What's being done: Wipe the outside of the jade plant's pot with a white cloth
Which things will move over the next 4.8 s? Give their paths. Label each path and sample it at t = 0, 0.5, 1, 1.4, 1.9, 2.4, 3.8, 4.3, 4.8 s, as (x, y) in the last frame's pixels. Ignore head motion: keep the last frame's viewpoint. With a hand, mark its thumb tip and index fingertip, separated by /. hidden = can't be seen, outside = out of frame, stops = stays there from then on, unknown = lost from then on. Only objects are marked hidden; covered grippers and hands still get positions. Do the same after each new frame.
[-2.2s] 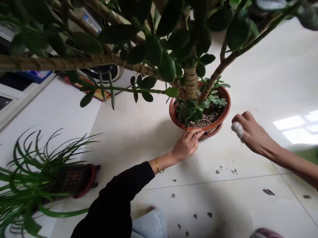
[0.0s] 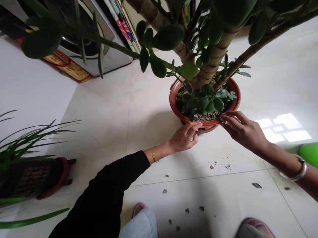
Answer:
white cloth: hidden hidden (215, 125) (224, 125) (203, 124) (211, 134) (204, 153) (211, 146) (214, 145)
left hand: (195, 134)/(203, 124) (197, 138)/(202, 124) (194, 134)/(203, 124) (194, 133)/(203, 124) (197, 128)/(202, 123) (194, 132)/(198, 125) (185, 127)/(181, 132) (187, 138)/(194, 132) (180, 139)/(191, 132)
right hand: (224, 124)/(221, 117) (208, 127)/(200, 123) (225, 127)/(210, 121) (228, 124)/(216, 118) (218, 130)/(203, 121) (217, 139)/(209, 126) (237, 171)/(242, 173) (241, 149)/(234, 142) (248, 153)/(244, 153)

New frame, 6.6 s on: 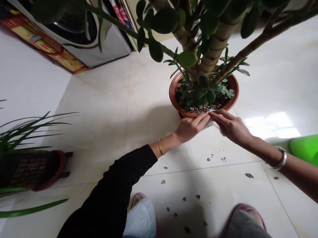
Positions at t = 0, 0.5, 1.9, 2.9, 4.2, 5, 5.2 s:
white cloth: (211, 122) (216, 120) (201, 126) (211, 122) (218, 119) (196, 119) (194, 123)
jade plant in terracotta-colored pot: (204, 87) (204, 87) (191, 91) (191, 90) (187, 88) (184, 90) (180, 88)
left hand: (200, 121)/(210, 116) (200, 118)/(209, 116) (191, 118)/(198, 115) (195, 117)/(202, 115) (203, 117)/(210, 113) (183, 114)/(192, 112) (175, 114)/(185, 114)
right hand: (217, 120)/(207, 113) (230, 115)/(218, 109) (209, 120)/(200, 113) (227, 115)/(212, 110) (222, 110)/(216, 105) (209, 112)/(206, 109) (203, 116)/(200, 113)

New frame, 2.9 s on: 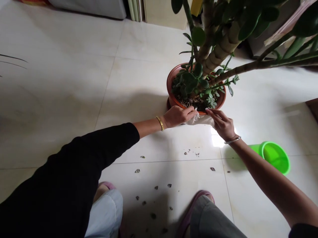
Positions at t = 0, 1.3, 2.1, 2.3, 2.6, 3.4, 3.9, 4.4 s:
white cloth: (202, 120) (208, 118) (188, 115) (186, 118) (179, 116) (173, 114) (171, 113) (177, 114)
jade plant in terracotta-colored pot: (196, 85) (193, 82) (190, 83) (187, 80) (188, 79) (187, 77) (186, 80) (191, 78)
left hand: (190, 112)/(195, 112) (197, 114)/(202, 112) (179, 106)/(187, 107) (172, 105)/(180, 107) (166, 102)/(174, 105) (170, 105)/(175, 103) (162, 103)/(170, 104) (168, 105)/(175, 106)
right hand: (214, 117)/(205, 110) (213, 111)/(209, 107) (203, 111)/(200, 108) (197, 113)/(194, 110) (192, 112)/(188, 109) (183, 109)/(177, 104) (183, 113)/(176, 104) (191, 115)/(183, 105)

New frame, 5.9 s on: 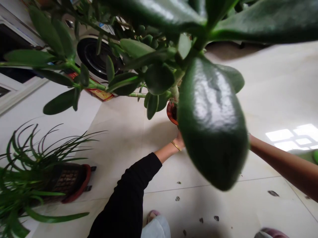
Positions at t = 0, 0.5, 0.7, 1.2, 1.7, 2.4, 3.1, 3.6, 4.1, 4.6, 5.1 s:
white cloth: hidden (187, 132) (179, 134) (188, 133) (184, 133) (188, 131) (193, 129) (188, 131) (177, 135) (185, 132) (184, 132)
jade plant in terracotta-colored pot: (175, 106) (187, 105) (183, 107) (182, 107) (182, 106) (181, 107) (180, 106) (177, 107) (174, 109) stops
left hand: (194, 128)/(199, 124) (175, 127)/(182, 125) (168, 127)/(175, 125) (174, 131)/(181, 128) (178, 129)/(184, 125) (180, 128)/(186, 125) (187, 127)/(192, 122) (177, 127)/(181, 126) (173, 130)/(176, 127) stops
right hand: (216, 124)/(205, 119) (196, 126)/(190, 123) (189, 130)/(182, 125) (199, 127)/(191, 123) (192, 129)/(185, 124) (195, 127)/(187, 123) (196, 124)/(190, 121) (198, 122)/(190, 120) (183, 129)/(175, 125) (191, 124)/(187, 121) (193, 125)/(185, 123)

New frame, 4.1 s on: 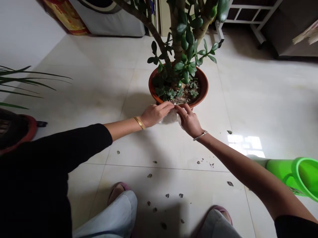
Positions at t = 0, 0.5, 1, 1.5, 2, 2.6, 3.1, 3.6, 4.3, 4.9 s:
white cloth: (171, 117) (181, 116) (180, 115) (174, 116) (180, 115) (181, 115) (178, 114) (178, 115) (176, 114) (185, 114)
left hand: (169, 110)/(174, 107) (169, 109)/(174, 108) (168, 108)/(173, 108) (169, 108)/(173, 108) (169, 109)/(173, 108) (169, 107)/(172, 108) (169, 107)/(172, 108) (167, 108)/(173, 108) (162, 105)/(167, 106) (165, 107)/(172, 107)
right hand: (181, 113)/(173, 105) (192, 110)/(188, 105) (192, 112)/(185, 106) (182, 113)/(176, 107) (191, 111)/(186, 106) (192, 109)/(187, 107) (191, 111)/(182, 107) (188, 112)/(181, 106) (191, 111)/(184, 106) (198, 109)/(191, 105)

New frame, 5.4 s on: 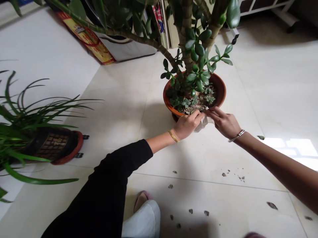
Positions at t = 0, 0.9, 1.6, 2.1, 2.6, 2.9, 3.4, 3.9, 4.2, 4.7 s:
white cloth: (202, 122) (184, 121) (188, 121) (195, 120) (182, 120) (182, 123) (184, 120) (190, 120) (183, 121) (187, 120)
jade plant in terracotta-colored pot: (194, 91) (187, 91) (187, 91) (187, 91) (183, 90) (181, 91) stops
left hand: (199, 117)/(202, 115) (179, 117)/(184, 114) (177, 117)/(184, 115) (176, 116)/(185, 115) (168, 116)/(175, 114) (179, 117)/(183, 114) (176, 117)/(182, 114) (175, 116)/(182, 115) (176, 118)/(181, 114) (174, 117)/(180, 114)
right hand: (215, 117)/(204, 112) (191, 118)/(187, 113) (195, 117)/(191, 112) (209, 113)/(200, 109) (196, 116)/(188, 112) (188, 117)/(183, 113) (194, 116)/(187, 111) (199, 113)/(194, 109) (192, 117)/(186, 112) (198, 116)/(190, 111)

